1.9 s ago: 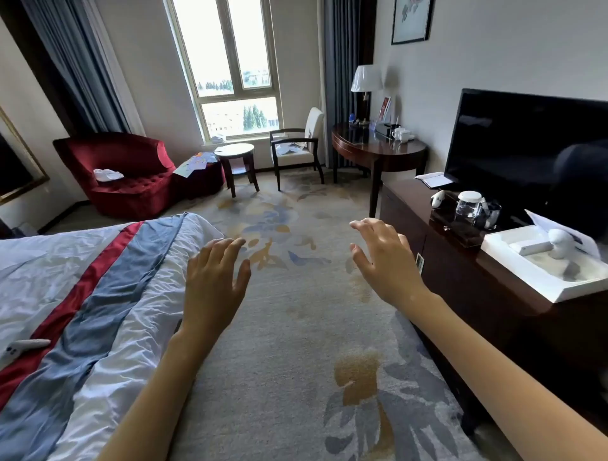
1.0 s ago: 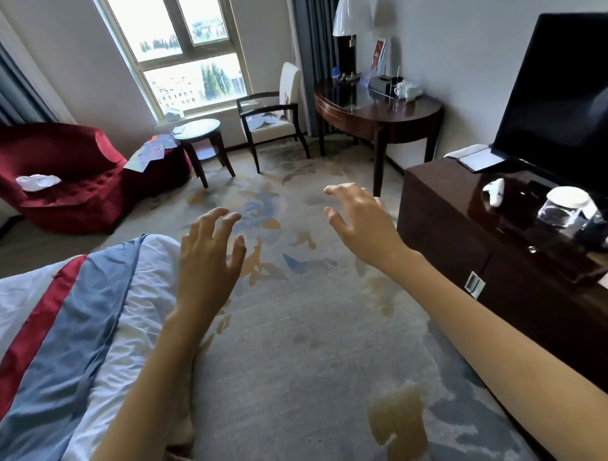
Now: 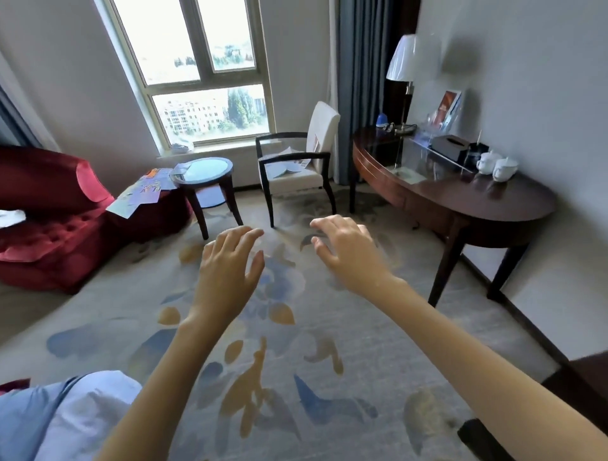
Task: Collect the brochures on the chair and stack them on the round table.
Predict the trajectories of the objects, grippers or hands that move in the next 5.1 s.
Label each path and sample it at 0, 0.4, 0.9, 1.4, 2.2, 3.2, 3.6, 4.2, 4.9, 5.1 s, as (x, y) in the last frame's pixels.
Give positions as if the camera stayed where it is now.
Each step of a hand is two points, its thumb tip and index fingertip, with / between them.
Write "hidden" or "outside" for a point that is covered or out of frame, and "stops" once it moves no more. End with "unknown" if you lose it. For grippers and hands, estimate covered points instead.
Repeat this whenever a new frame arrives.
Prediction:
light blue booklet: (275, 169) (275, 169) (275, 169) (275, 169) (275, 169) (275, 169) (283, 170) (284, 168) (276, 157) (279, 162)
left hand: (258, 254)/(258, 235) (263, 180)/(263, 168) (260, 134)/(261, 129) (251, 120)/(252, 117) (270, 114)/(271, 114) (274, 144)/(274, 147) (280, 161)/(276, 163) (279, 156)/(278, 157) (267, 142)/(268, 142) (276, 153)/(277, 156)
right hand: (315, 237)/(311, 222) (283, 166)/(283, 161) (275, 122)/(275, 120) (260, 109)/(260, 108) (276, 105)/(276, 106) (289, 140)/(290, 143) (294, 155)/(294, 158) (287, 157)/(288, 159) (282, 151)/(280, 152) (284, 153)/(283, 155)

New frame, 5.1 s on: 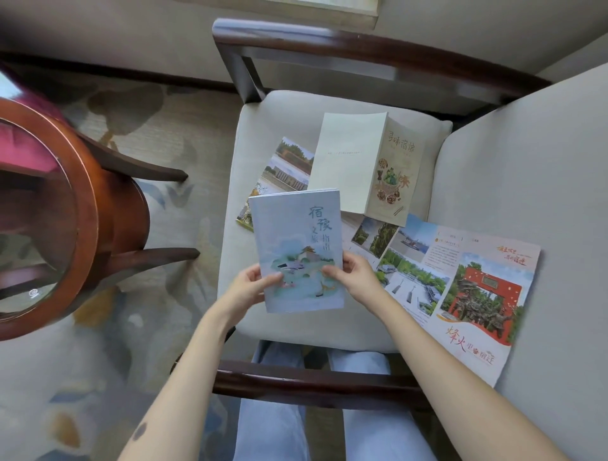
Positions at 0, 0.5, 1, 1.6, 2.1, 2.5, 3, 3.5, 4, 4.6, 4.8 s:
light blue booklet: (297, 251) (267, 237) (267, 240) (249, 233) (249, 239) (234, 245) hidden hidden hidden hidden hidden
cream booklet with food illustration: (366, 166) (366, 165) (367, 159) (306, 231) (291, 219) (275, 218) (163, 221) outside outside outside (21, 222)
left hand: (282, 273)/(286, 265) (253, 259)/(257, 251) (258, 260)/(263, 254) (269, 257)/(270, 248) (283, 253)/(276, 246) (272, 253)/(263, 231) (167, 286)/(152, 249) outside outside outside outside
right hand: (323, 266)/(319, 256) (381, 197)/(353, 213) (357, 211)/(354, 212) (301, 279)/(305, 271) (297, 272)/(299, 262) (298, 260)/(312, 266) (198, 257)/(196, 237) outside outside outside (19, 215)/(39, 200)

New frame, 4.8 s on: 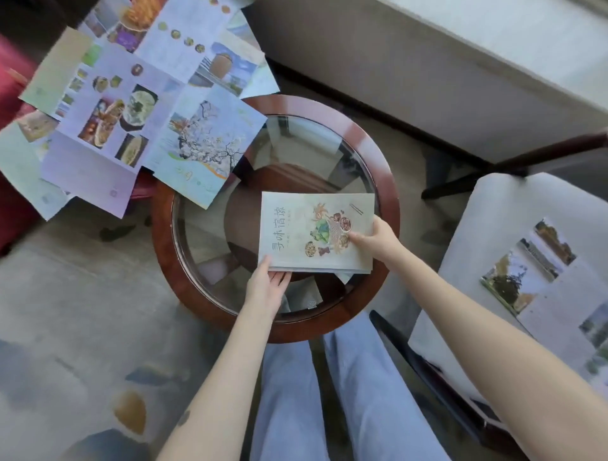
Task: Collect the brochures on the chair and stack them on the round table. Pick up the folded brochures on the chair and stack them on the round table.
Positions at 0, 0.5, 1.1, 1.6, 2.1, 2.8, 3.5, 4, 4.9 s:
cream booklet with food illustration: (316, 232) (317, 227) (315, 231) (314, 232) (314, 233) (315, 232) (305, 226) (302, 223) (316, 224)
fold-out brochure with red monument cover: (561, 304) (561, 304) (561, 304) (561, 304) (561, 304) (561, 304) (561, 304) (561, 304) (601, 344)
left hand: (274, 255)/(279, 254) (324, 220)/(321, 196) (313, 213)/(299, 189) (312, 215)/(301, 187) (317, 213)/(307, 187) (297, 208)/(284, 183) (296, 209)/(284, 181) (378, 214)/(376, 189) (502, 280)/(494, 268)
right hand: (346, 233)/(351, 220) (355, 220)/(379, 197) (315, 216)/(326, 192) (334, 213)/(343, 188) (348, 209)/(361, 185) (349, 209)/(361, 186) (347, 211)/(358, 186) (418, 222)/(428, 201) (549, 355)/(546, 349)

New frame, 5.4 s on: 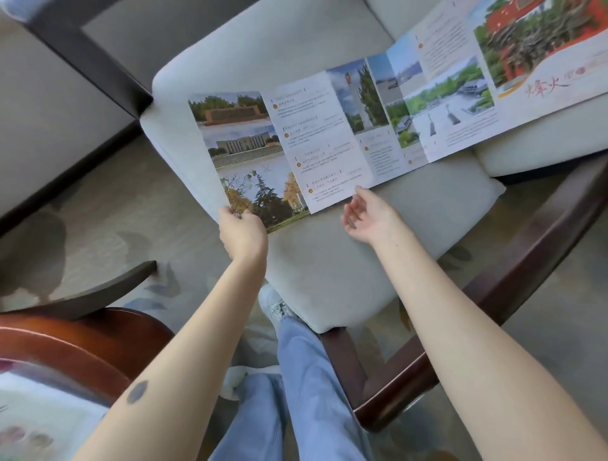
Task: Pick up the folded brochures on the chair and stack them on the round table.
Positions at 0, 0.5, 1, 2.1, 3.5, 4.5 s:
fold-out brochure with red monument cover: (385, 116) (311, 149) (104, 233) (6, 406) outside outside
left hand: (240, 213)/(230, 206) (149, 274)/(149, 263) outside outside outside outside
right hand: (352, 187)/(352, 197) (313, 176)/(296, 171) outside outside outside outside

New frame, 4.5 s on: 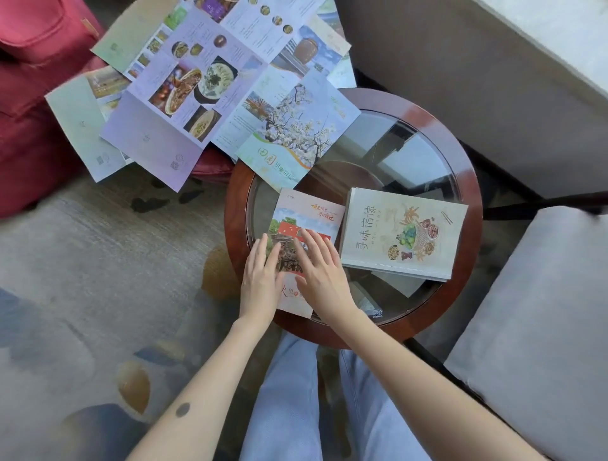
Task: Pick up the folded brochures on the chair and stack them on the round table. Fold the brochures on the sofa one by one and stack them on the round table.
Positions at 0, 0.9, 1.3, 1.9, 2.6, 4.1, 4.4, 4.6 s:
fold-out brochure with red monument cover: (297, 249) (298, 252) (297, 252) (296, 252) (296, 252) (313, 263) stops
left hand: (280, 270)/(275, 241) (262, 323)/(260, 291) (271, 322)/(262, 292) (273, 317)/(262, 284) (273, 306)/(263, 285) outside (22, 67)/(37, 54) (55, 49)/(69, 43)
right hand: (299, 273)/(298, 239) (288, 269)/(281, 223) (277, 258)/(271, 213) (301, 247)/(311, 204) (309, 243)/(313, 206) (73, 94)/(79, 94) (155, 46)/(164, 54) (175, 44)/(181, 52)

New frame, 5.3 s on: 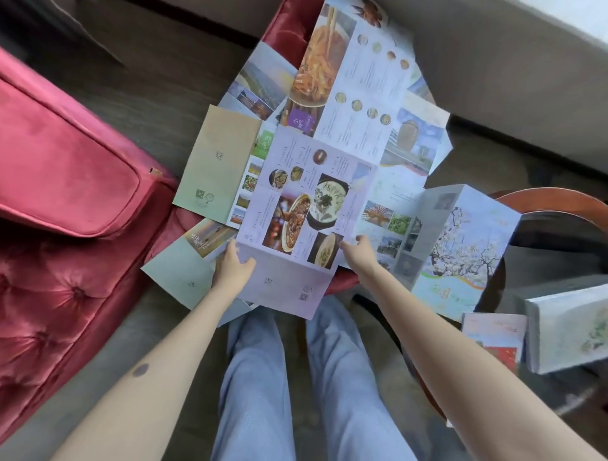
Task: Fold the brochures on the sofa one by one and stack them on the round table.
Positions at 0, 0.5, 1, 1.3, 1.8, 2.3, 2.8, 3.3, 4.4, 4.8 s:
purple fold-out food brochure: (323, 162) (321, 160) (327, 182) (314, 200) (326, 181) (323, 190) (309, 215) (313, 209) (291, 198) (284, 209)
left hand: (250, 257)/(236, 239) (252, 254)/(231, 230) (235, 266)/(247, 263) (238, 273)/(241, 272) (224, 264)/(225, 260) (246, 258)/(243, 257) (249, 249)/(262, 254) (229, 237)/(246, 232) (228, 230)/(214, 199) (221, 222)/(215, 187)
right hand: (342, 240)/(357, 236) (328, 235)/(318, 244) (323, 298)/(320, 305) (338, 261)/(336, 266) (361, 231)/(343, 229) (346, 253)/(326, 243) (350, 252)/(339, 250) (370, 218)/(369, 213) (366, 222)/(362, 230) (343, 241)/(350, 242)

